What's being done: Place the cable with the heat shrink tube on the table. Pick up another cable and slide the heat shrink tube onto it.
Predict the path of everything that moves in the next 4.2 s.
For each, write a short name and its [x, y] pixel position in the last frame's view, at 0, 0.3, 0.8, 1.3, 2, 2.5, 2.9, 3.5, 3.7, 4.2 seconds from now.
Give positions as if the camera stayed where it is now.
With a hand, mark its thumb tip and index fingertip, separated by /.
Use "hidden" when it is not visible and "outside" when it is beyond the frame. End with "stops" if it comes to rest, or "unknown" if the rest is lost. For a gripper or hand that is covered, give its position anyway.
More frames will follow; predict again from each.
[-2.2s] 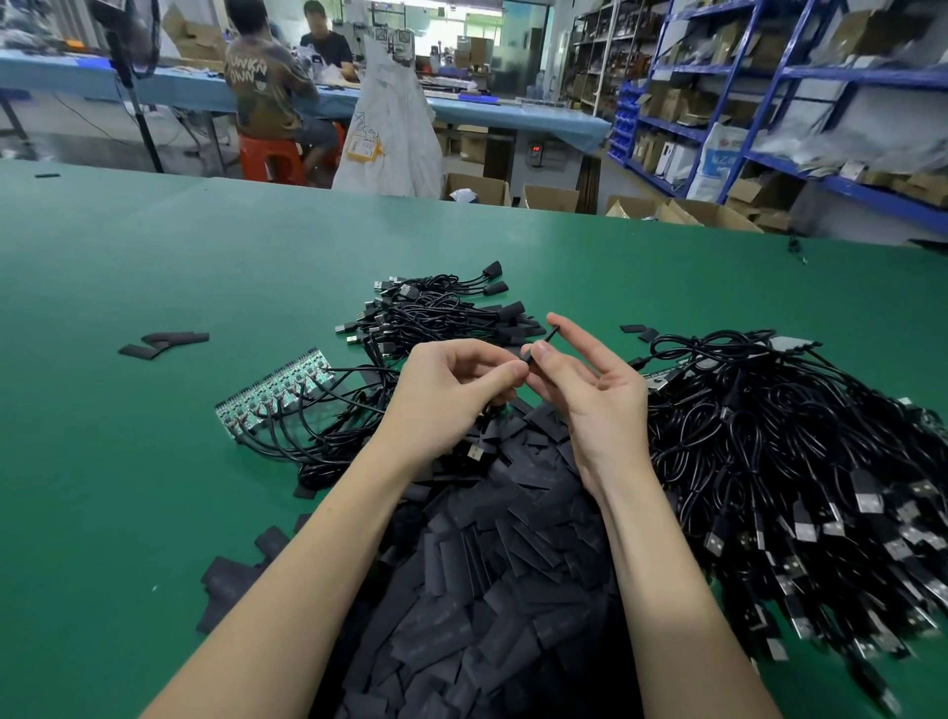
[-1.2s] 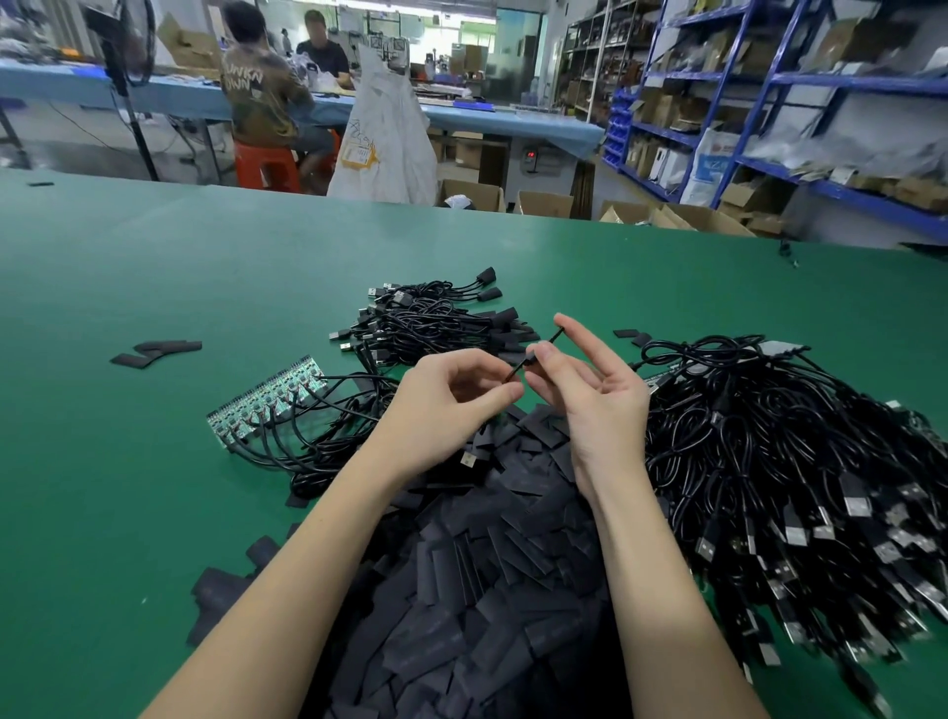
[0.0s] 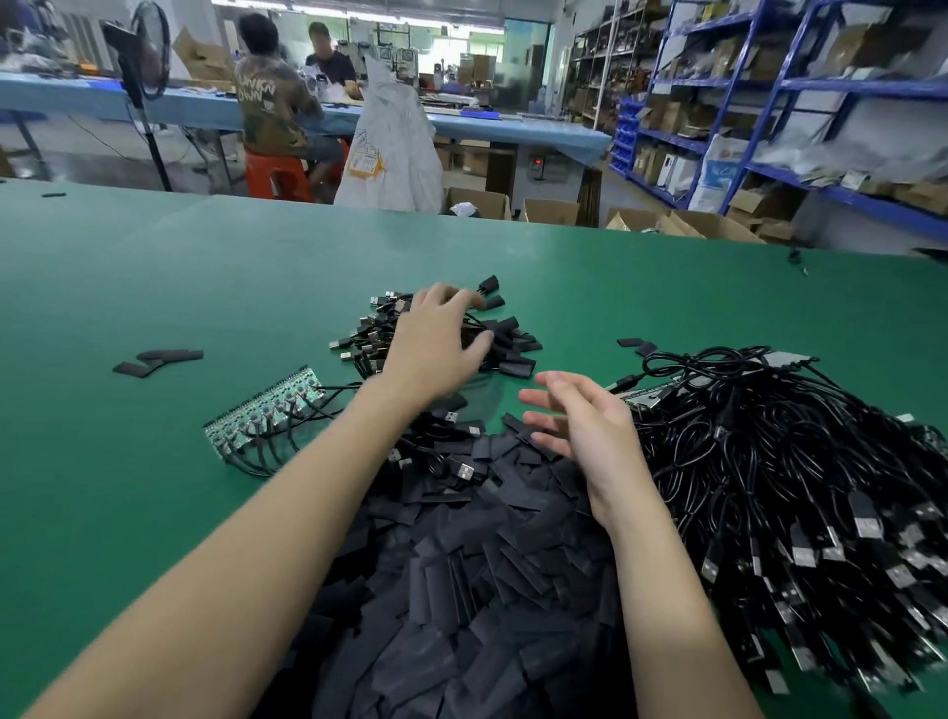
green circuit board panel with attached black cables: [273, 417] [273, 417] [273, 417] [288, 398] [368, 369] [360, 364] [367, 366] [361, 372] [363, 371] [372, 378]
left hand: [489, 333]/[482, 312] [477, 392]/[460, 401] [474, 430]/[461, 434] [488, 432]/[487, 433] [366, 345]/[373, 337] [377, 348]/[385, 339] [391, 349]/[394, 342] [392, 361]/[394, 362] [394, 367]/[396, 366] [400, 372]/[402, 375]
right hand: [551, 376]/[534, 378] [546, 375]/[534, 379] [387, 367]/[364, 365] [389, 381]/[388, 385] [417, 363]/[430, 355] [384, 363]/[390, 357] [398, 365]/[402, 359] [400, 381]/[405, 370] [401, 383]/[405, 375] [399, 375]/[399, 366]

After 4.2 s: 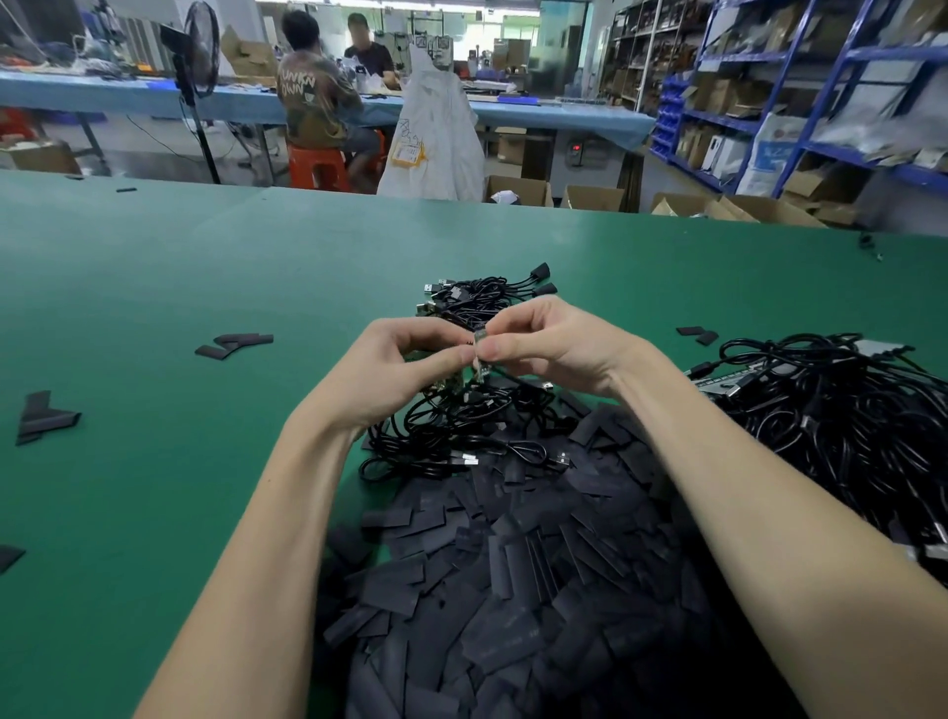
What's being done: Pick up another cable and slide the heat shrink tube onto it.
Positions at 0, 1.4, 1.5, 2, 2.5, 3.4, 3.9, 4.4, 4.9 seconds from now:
green circuit board panel with attached black cables: [449, 360] [386, 373] stops
black USB cable with small circuit board: [480, 383] [538, 372] [538, 371] [529, 379] [507, 386] [533, 388] [531, 386] [532, 384] [541, 380]
black heat shrink tube: hidden hidden hidden hidden [574, 439] [616, 333] [620, 331] [619, 339] [608, 335]
left hand: [473, 355]/[476, 358] [518, 323]/[526, 326] [517, 324]/[524, 327] [542, 339]/[553, 338] [530, 337]/[538, 333] [572, 370]/[571, 359] [573, 373]/[575, 363] [573, 373]/[578, 363] [580, 358]/[571, 352]
right hand: [475, 358]/[476, 349] [577, 402]/[564, 403] [555, 428]/[543, 418] [549, 437]/[541, 428] [554, 450]/[544, 441] [616, 328]/[601, 314] [609, 327]/[610, 319] [615, 337]/[606, 334] [603, 330]/[592, 330]

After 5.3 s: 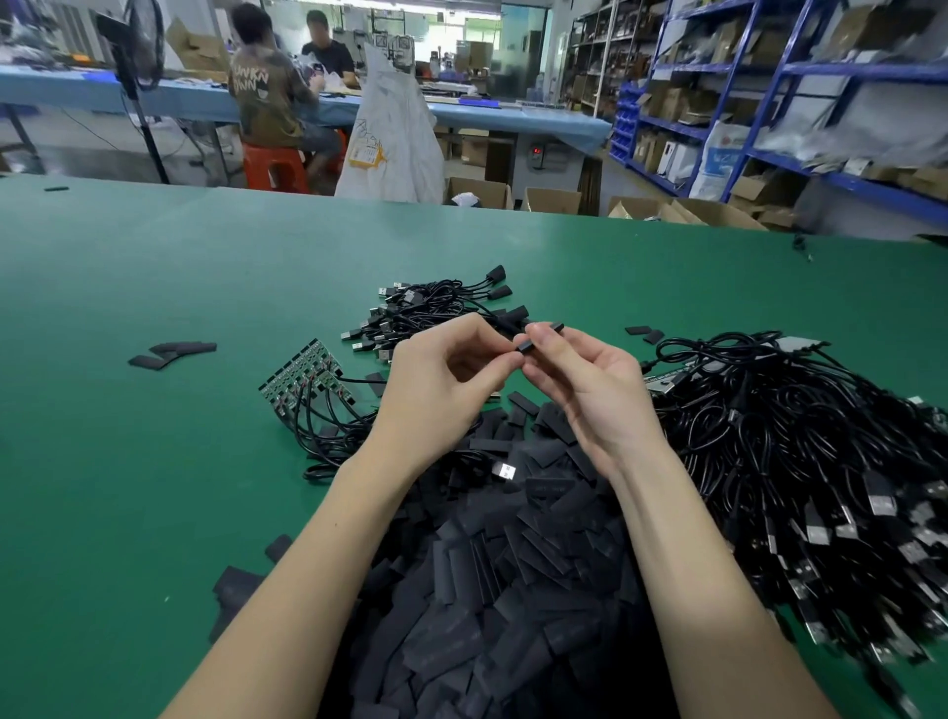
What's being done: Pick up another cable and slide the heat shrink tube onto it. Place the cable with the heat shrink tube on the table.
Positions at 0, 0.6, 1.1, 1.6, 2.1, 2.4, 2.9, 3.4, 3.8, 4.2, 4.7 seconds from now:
green circuit board panel with attached black cables: [307, 384] [307, 384] [307, 384] [307, 384] [307, 384] [307, 384] [307, 384] [296, 389] [379, 375] [370, 372] [356, 342]
black USB cable with small circuit board: [481, 383] [479, 383] [480, 379] [493, 391] [455, 244] [457, 307] [444, 309] hidden hidden hidden hidden
black heat shrink tube: [541, 336] [536, 334] [531, 326] [557, 322] [527, 235] [514, 317] [514, 318] hidden hidden hidden hidden
left hand: [519, 359]/[512, 359] [512, 358]/[513, 356] [506, 351]/[507, 348] [508, 367]/[510, 376] [480, 222]/[485, 231] [467, 297]/[466, 296] [470, 362]/[473, 353] [367, 331]/[370, 316] [375, 351]/[388, 350] [393, 372]/[385, 365] [379, 338]/[373, 329]
right hand: [536, 331]/[527, 332] [529, 329]/[534, 304] [534, 322]/[537, 299] [566, 317]/[576, 294] [521, 368]/[514, 377] [510, 381]/[505, 391] [495, 390]/[486, 392] [421, 396]/[413, 389] [468, 431]/[466, 432] [391, 346]/[410, 356] [395, 337]/[403, 330]

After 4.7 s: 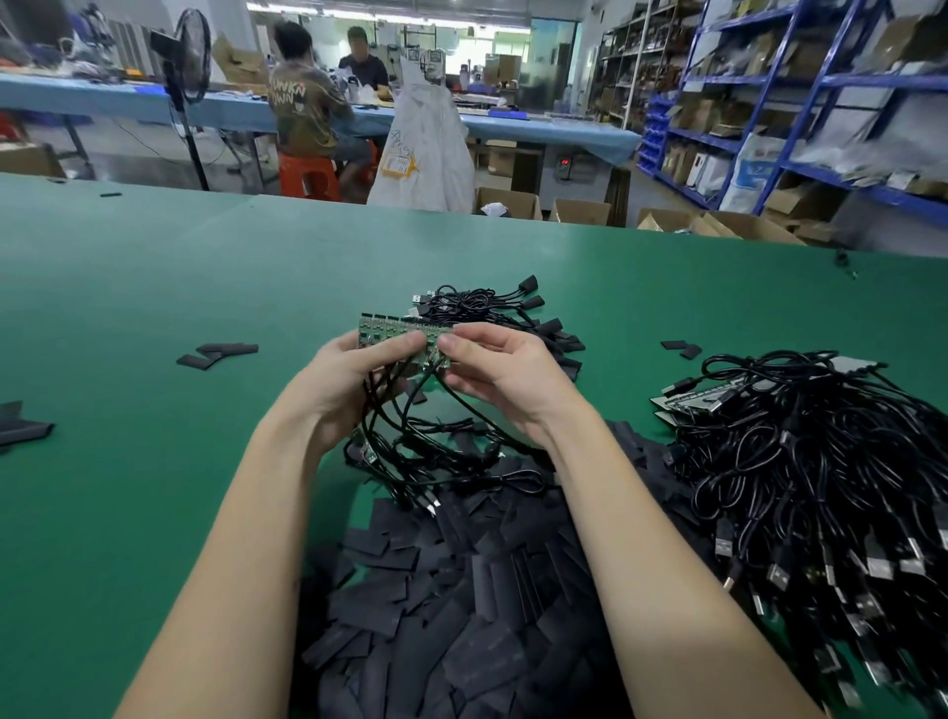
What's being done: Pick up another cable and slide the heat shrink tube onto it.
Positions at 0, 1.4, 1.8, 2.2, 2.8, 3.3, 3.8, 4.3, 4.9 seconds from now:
green circuit board panel with attached black cables: [407, 348] [371, 399] [395, 458] [344, 412] stops
black USB cable with small circuit board: [474, 415] [435, 390] [456, 355] [528, 364] [480, 328] [471, 348] [476, 349] [481, 354] [488, 356]
black heat shrink tube: hidden hidden hidden hidden hidden hidden hidden [582, 457] [578, 388]
left hand: [423, 345]/[414, 336] [394, 349]/[329, 326] [457, 420]/[446, 426] [468, 337]/[472, 346] [504, 314]/[502, 307] [510, 328]/[511, 323] [515, 332]/[516, 323] [519, 337]/[521, 328] [530, 342]/[531, 331]
right hand: [438, 345]/[445, 337] [471, 293]/[476, 286] [524, 236]/[525, 232] [531, 238]/[530, 236] [530, 287]/[527, 304] [554, 462]/[560, 462] [565, 466]/[570, 456] [570, 474]/[580, 461] [572, 414]/[573, 387]

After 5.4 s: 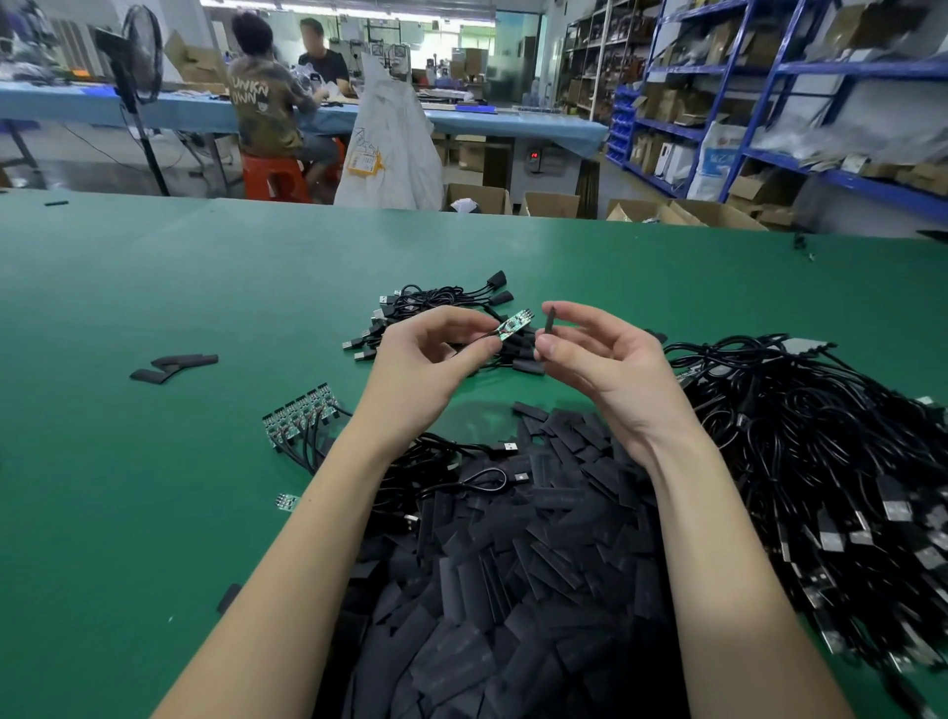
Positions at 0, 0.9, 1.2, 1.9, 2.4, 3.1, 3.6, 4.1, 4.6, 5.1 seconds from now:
black USB cable with small circuit board: [455, 354] [472, 364] [472, 366] [472, 365] [470, 362] [465, 381] [466, 379] [467, 378] [467, 379] [472, 394]
black heat shrink tube: [548, 325] [579, 309] [581, 309] [563, 318] [548, 315] [542, 313] [535, 312] [535, 309] [536, 311] [555, 309]
left hand: [498, 340]/[497, 329] [517, 353]/[518, 342] [521, 351]/[521, 342] [522, 342]/[523, 333] [526, 335]/[521, 334] [516, 341]/[515, 338] [513, 338]/[513, 339] [514, 334]/[515, 337] [514, 335]/[516, 338] [507, 359]/[501, 358]
right hand: [539, 344]/[543, 313] [575, 317]/[574, 301] [573, 318]/[575, 300] [556, 327]/[554, 307] [541, 322]/[539, 305] [539, 316]/[541, 296] [536, 313]/[543, 287] [537, 308]/[543, 282] [536, 312]/[543, 290] [551, 308]/[567, 282]

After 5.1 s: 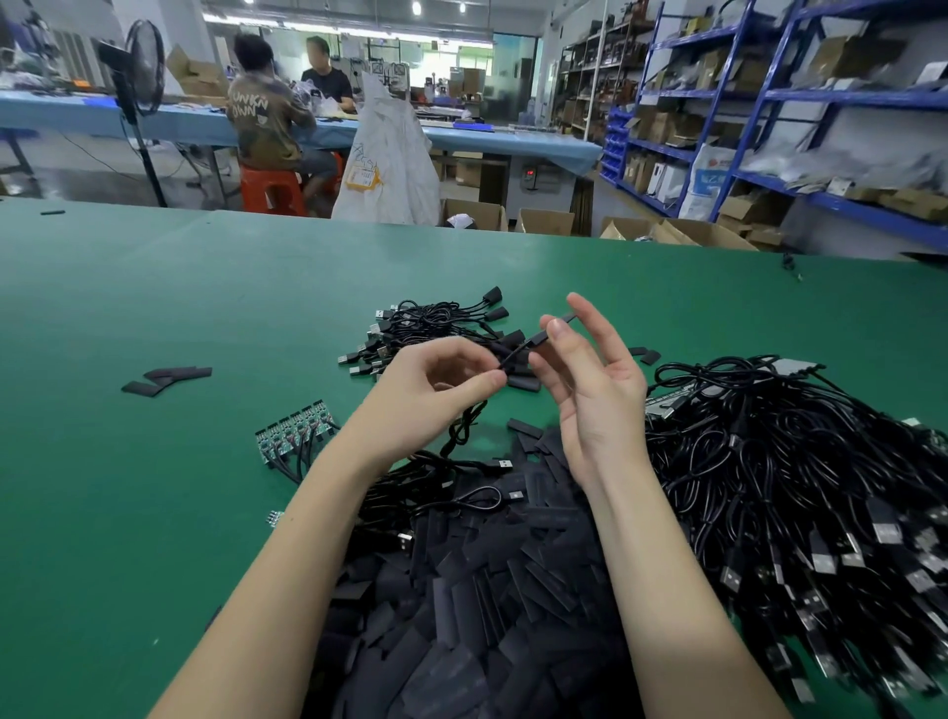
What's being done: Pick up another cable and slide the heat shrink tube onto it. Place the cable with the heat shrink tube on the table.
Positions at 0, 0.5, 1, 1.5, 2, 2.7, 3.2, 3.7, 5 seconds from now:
green circuit board panel with attached black cables: [298, 437] [298, 437] [298, 437] [298, 437] [298, 437] [417, 371] [450, 341] stops
black USB cable with small circuit board: [468, 412] [448, 336] [460, 321] [445, 328] hidden hidden hidden hidden hidden
black heat shrink tube: [551, 329] [541, 304] [502, 314] [501, 316] hidden hidden hidden hidden hidden
left hand: [503, 377]/[497, 376] [475, 316]/[482, 316] [476, 316]/[475, 298] [469, 373]/[474, 375] [418, 335]/[415, 336] [433, 357]/[416, 358] [468, 342]/[464, 337] [483, 345]/[481, 353] [479, 355]/[484, 361]
right hand: [547, 328]/[563, 302] [573, 362]/[551, 367] [557, 374]/[539, 381] [481, 422]/[472, 420] [476, 435]/[471, 418] [483, 387]/[489, 395] [470, 358]/[480, 353] [485, 365]/[485, 356] [483, 354]/[476, 351]

